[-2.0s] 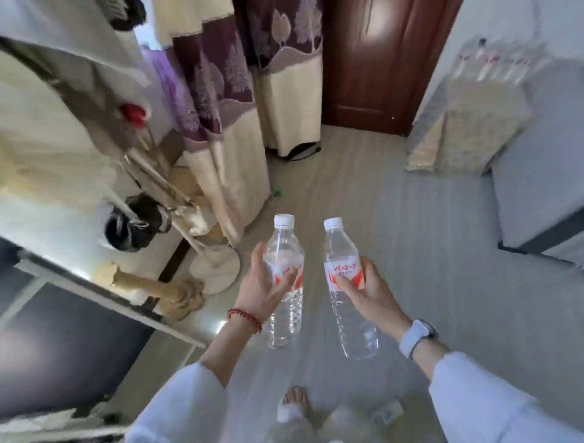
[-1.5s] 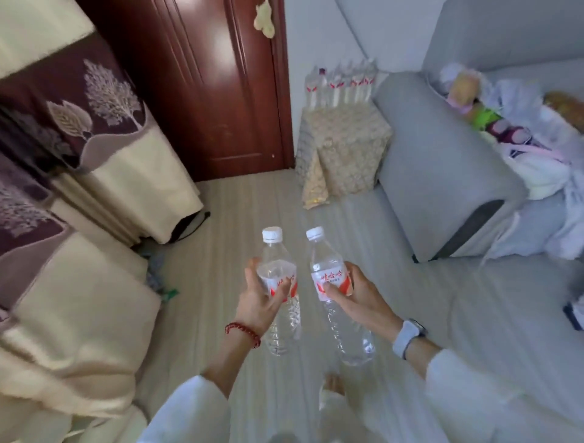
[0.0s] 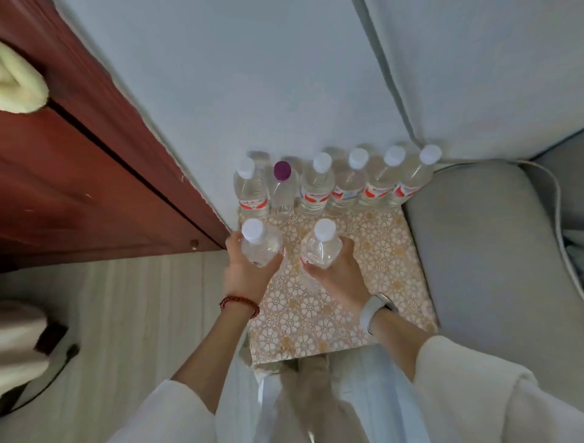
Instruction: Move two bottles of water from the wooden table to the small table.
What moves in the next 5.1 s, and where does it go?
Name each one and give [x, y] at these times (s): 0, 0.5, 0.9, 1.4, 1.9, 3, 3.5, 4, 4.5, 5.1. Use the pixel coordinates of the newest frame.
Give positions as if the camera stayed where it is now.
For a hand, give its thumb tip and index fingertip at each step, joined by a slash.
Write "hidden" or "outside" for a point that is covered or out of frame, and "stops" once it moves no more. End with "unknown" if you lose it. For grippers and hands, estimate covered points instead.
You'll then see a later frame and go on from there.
white-capped water bottle with red label: [262, 245] [266, 224] [261, 224] [255, 215] [254, 216] hidden hidden hidden hidden hidden
white-capped water bottle with red label: [320, 250] [304, 238] [303, 230] [289, 210] [288, 212] hidden hidden hidden hidden hidden
left hand: [282, 253]/[243, 230] [280, 245]/[250, 205] [267, 241]/[253, 203] [261, 233]/[248, 199] [263, 233]/[242, 195] unknown
right hand: [303, 262]/[333, 236] [289, 256]/[314, 211] [290, 247]/[309, 209] [271, 225]/[296, 192] [272, 231]/[305, 189] unknown

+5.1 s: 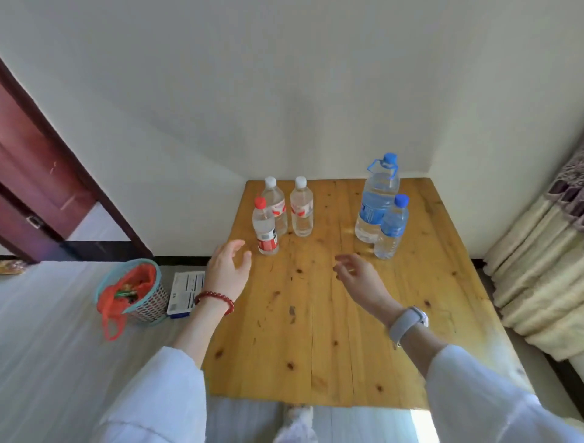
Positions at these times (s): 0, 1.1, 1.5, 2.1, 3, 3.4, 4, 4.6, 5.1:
white-capped water bottle with red label: [276, 207] [275, 194] [293, 121] outside hidden hidden hidden hidden hidden
white-capped water bottle with red label: [302, 207] [307, 203] [340, 157] hidden hidden hidden hidden hidden hidden
left hand: [247, 244]/[244, 235] [282, 198]/[277, 179] [304, 119]/[299, 98] outside unknown
right hand: [336, 260]/[332, 254] [299, 201]/[315, 190] [337, 158]/[355, 141] unknown

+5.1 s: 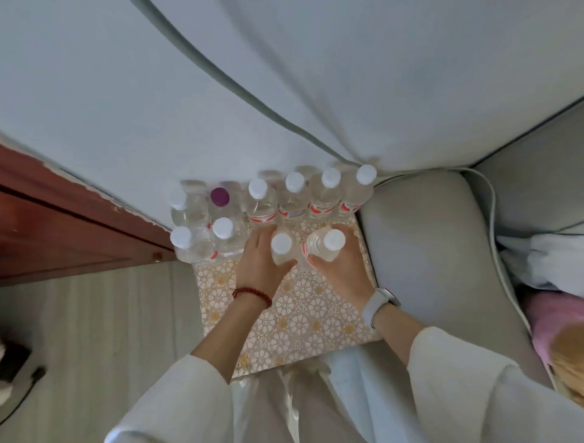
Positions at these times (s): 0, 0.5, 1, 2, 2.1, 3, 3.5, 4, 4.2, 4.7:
white-capped water bottle with red label: [280, 248] [277, 236] [268, 232] stops
white-capped water bottle with red label: [321, 248] [314, 245] [300, 233] [298, 224] stops
left hand: [295, 261]/[276, 225] [286, 240]/[275, 214] [261, 242]/[260, 219] [141, 333]/[133, 310] outside unknown
right hand: [309, 257]/[327, 229] [312, 244]/[317, 223] [296, 227]/[308, 214] [210, 293]/[210, 286] [94, 421]/[97, 400] unknown

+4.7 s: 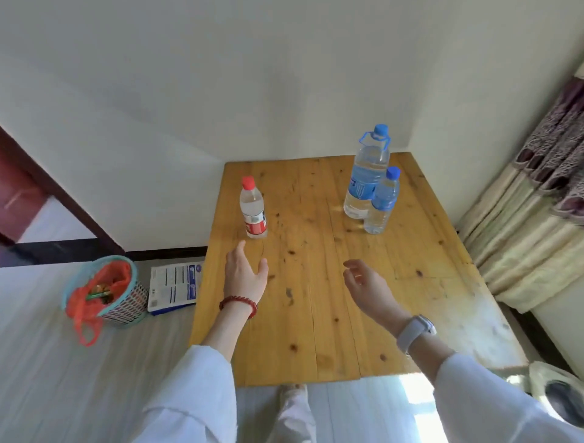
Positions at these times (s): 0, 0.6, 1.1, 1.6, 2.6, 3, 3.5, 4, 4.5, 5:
red-capped water bottle: [253, 208] [261, 201] [323, 203] [341, 209] hidden hidden hidden hidden hidden hidden
small blue-capped water bottle: [382, 201] [382, 201] [383, 198] [403, 229] hidden hidden hidden hidden hidden hidden
left hand: [264, 259]/[243, 240] [275, 204]/[258, 193] [337, 199]/[318, 191] [353, 201]/[338, 193] unknown
right hand: [348, 273]/[345, 265] [351, 221]/[356, 216] [371, 200]/[393, 190] [393, 225]/[412, 215] unknown

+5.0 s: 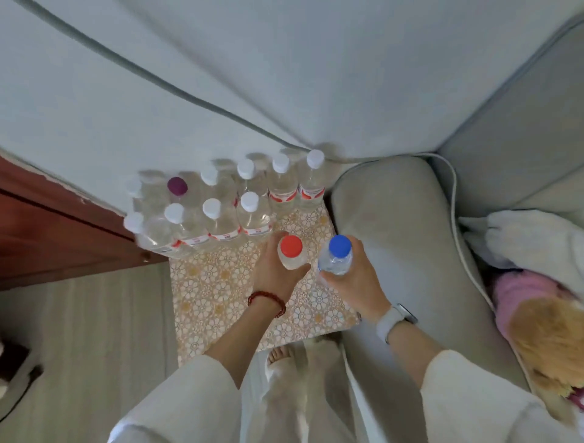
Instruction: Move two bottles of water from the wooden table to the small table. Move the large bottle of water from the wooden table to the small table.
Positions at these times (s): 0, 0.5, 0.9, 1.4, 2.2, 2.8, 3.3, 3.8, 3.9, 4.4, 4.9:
red-capped water bottle: [292, 253] [299, 230] [294, 222] [284, 212] [288, 215] stops
small blue-capped water bottle: [335, 258] [331, 232] [327, 216] [315, 202] [316, 217] stops
left hand: [311, 266]/[288, 233] [315, 230]/[298, 203] [298, 230]/[294, 204] [287, 219]/[278, 194] [64, 414]/[39, 390] unknown
right hand: [319, 273]/[333, 246] [320, 242]/[332, 213] [315, 223]/[323, 201] [305, 206]/[313, 185] [146, 348]/[147, 340] unknown

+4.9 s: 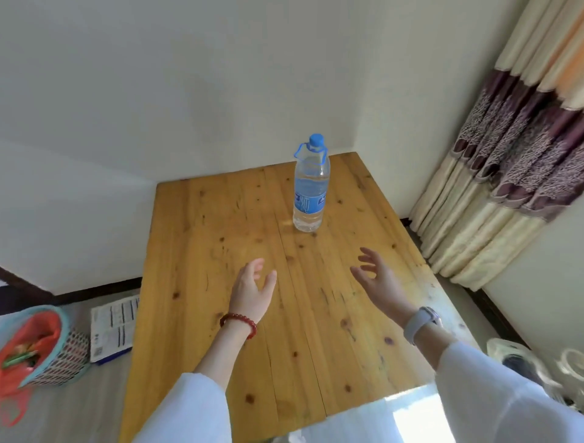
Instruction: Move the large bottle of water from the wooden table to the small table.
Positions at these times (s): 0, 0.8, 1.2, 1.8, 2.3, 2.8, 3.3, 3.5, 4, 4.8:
large water bottle with blue handle: [311, 185] [317, 172] [321, 201] [372, 320] hidden hidden hidden hidden hidden hidden
left hand: [274, 267]/[264, 254] [317, 173]/[309, 171] [318, 196]/[316, 198] [377, 313]/[376, 306] unknown
right hand: [350, 264]/[358, 245] [314, 204]/[322, 186] [321, 215]/[324, 203] [375, 334]/[378, 330] unknown

